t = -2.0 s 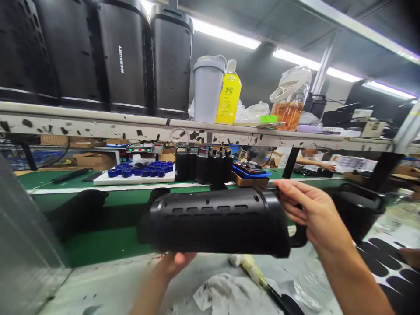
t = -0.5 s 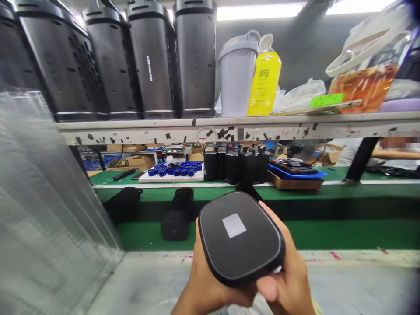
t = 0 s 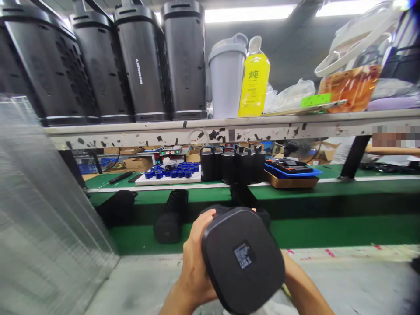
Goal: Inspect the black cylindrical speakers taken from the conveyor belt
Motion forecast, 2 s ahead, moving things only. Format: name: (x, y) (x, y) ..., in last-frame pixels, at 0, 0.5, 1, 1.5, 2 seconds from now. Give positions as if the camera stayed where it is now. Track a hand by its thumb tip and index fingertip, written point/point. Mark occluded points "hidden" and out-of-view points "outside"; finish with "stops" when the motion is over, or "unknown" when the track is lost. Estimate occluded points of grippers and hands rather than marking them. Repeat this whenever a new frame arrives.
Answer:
black speaker with handle: (240, 258) (231, 244) (229, 236) (230, 237) (224, 221)
left hand: (228, 265)/(211, 221) (200, 221)/(206, 204) (234, 255)/(208, 207) unknown

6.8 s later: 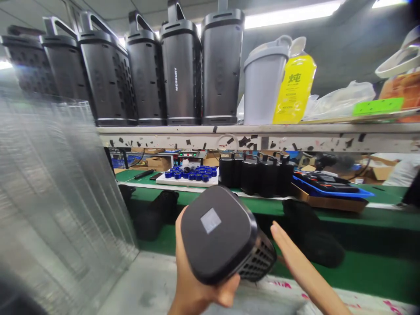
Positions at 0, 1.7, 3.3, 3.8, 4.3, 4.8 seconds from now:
black speaker with handle: (226, 238) (255, 265) (248, 244) (262, 242) (214, 277) (235, 289)
left hand: (237, 268)/(191, 204) (235, 239)/(214, 210) (258, 286)/(210, 234) (260, 275)/(227, 233) (196, 208)/(212, 211) outside/(230, 218)
right hand: (272, 224)/(267, 218) (276, 239)/(260, 210) (274, 270)/(257, 219) (263, 270)/(265, 209) outside/(220, 233) (254, 233)/(246, 212)

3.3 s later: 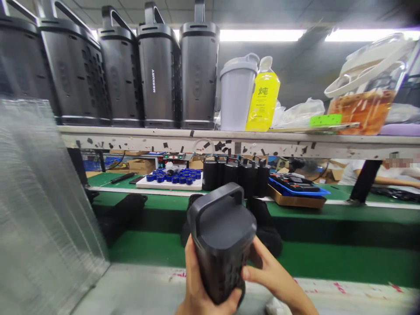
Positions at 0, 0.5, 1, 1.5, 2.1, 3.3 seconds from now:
black speaker with handle: (221, 247) (231, 243) (184, 284) (201, 293) (226, 307) (235, 291)
left hand: (229, 287)/(186, 240) (228, 276)/(197, 237) (169, 214)/(188, 216) outside/(204, 221) outside/(210, 219) outside/(211, 220)
right hand: (241, 270)/(231, 221) (229, 271)/(238, 211) outside/(195, 237) (225, 235)/(221, 215) (241, 236)/(228, 234) (233, 236)/(229, 239)

